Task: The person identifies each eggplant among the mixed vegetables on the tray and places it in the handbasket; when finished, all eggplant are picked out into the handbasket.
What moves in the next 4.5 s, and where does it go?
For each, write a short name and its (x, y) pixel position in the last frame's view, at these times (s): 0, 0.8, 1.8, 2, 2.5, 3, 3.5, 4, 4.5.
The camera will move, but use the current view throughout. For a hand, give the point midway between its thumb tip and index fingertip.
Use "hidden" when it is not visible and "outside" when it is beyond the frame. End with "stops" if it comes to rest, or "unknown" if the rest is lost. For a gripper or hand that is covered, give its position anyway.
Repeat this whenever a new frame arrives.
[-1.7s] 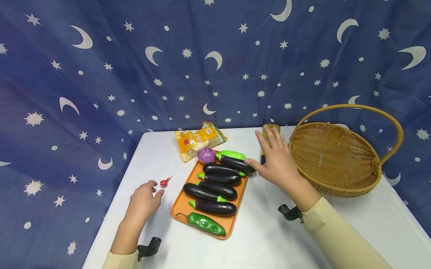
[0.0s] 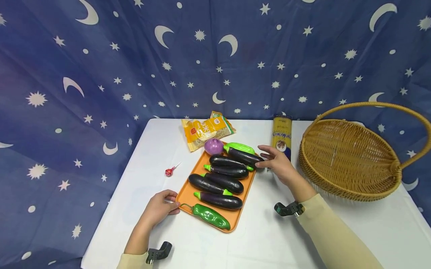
dark purple eggplant: (244, 157) (247, 156) (260, 142) (272, 139) (305, 138) (350, 142) (366, 155) (351, 167) (348, 178)
right hand: (257, 156) (253, 159) (269, 147) (281, 145) (316, 145) (361, 149) (374, 159) (361, 167) (359, 170)

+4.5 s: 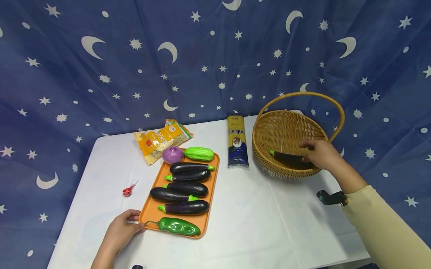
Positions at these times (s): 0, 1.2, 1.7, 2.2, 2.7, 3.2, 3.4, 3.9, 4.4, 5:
dark purple eggplant: (190, 167) (190, 167) (190, 167) (190, 167) (186, 166) (185, 166) (185, 166) (185, 166) (185, 163) (189, 155)
right hand: (300, 151) (256, 131) (213, 142) (187, 156) (179, 164) (178, 166) (179, 166) (179, 166) (178, 162) (182, 152)

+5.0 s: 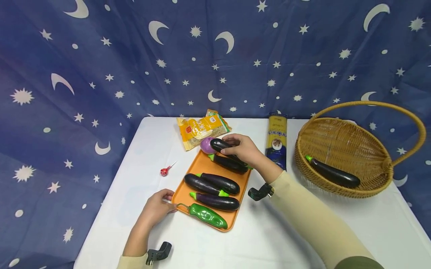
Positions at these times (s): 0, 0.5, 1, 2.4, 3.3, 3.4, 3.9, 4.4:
dark purple eggplant: (228, 149) (238, 146) (256, 142) (340, 151) (342, 171) (340, 174) stops
right hand: (221, 146) (230, 139) (248, 133) (330, 138) (327, 160) (328, 157) (325, 139) (301, 132)

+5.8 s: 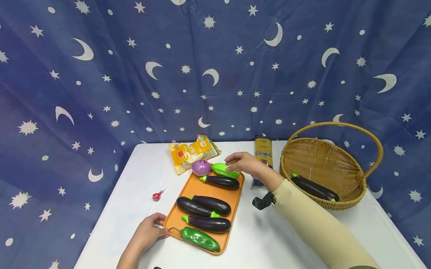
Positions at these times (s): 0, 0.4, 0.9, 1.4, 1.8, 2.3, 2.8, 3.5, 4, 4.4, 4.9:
dark purple eggplant: (222, 182) (222, 182) (220, 186) (219, 186) (218, 184) (223, 173) (233, 161) (260, 154) (282, 157) (303, 159) (319, 167)
right hand: (224, 166) (217, 173) (213, 181) (212, 186) (211, 183) (215, 172) (226, 159) (252, 150) (274, 152) (293, 152) (309, 161)

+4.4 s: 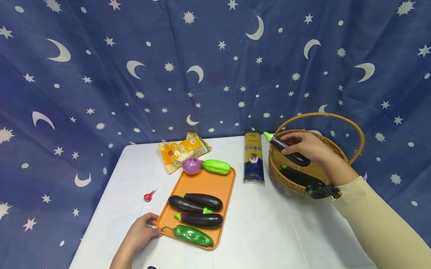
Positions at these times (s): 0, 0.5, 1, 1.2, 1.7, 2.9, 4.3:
dark purple eggplant: (289, 151) (305, 159) (313, 168) (312, 172) (310, 169) stops
right hand: (279, 145) (295, 153) (304, 163) (303, 163) (297, 150) (215, 177) (206, 193)

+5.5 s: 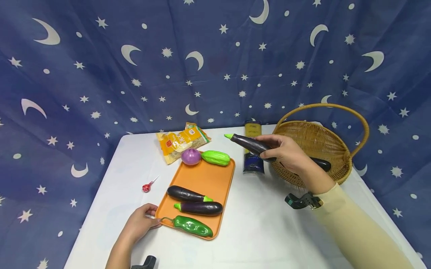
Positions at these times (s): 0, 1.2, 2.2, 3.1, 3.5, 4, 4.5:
dark purple eggplant: (253, 146) (307, 157) (310, 163) stops
right hand: (258, 148) (309, 157) (307, 146) (260, 138) (235, 146) (210, 157) (189, 177)

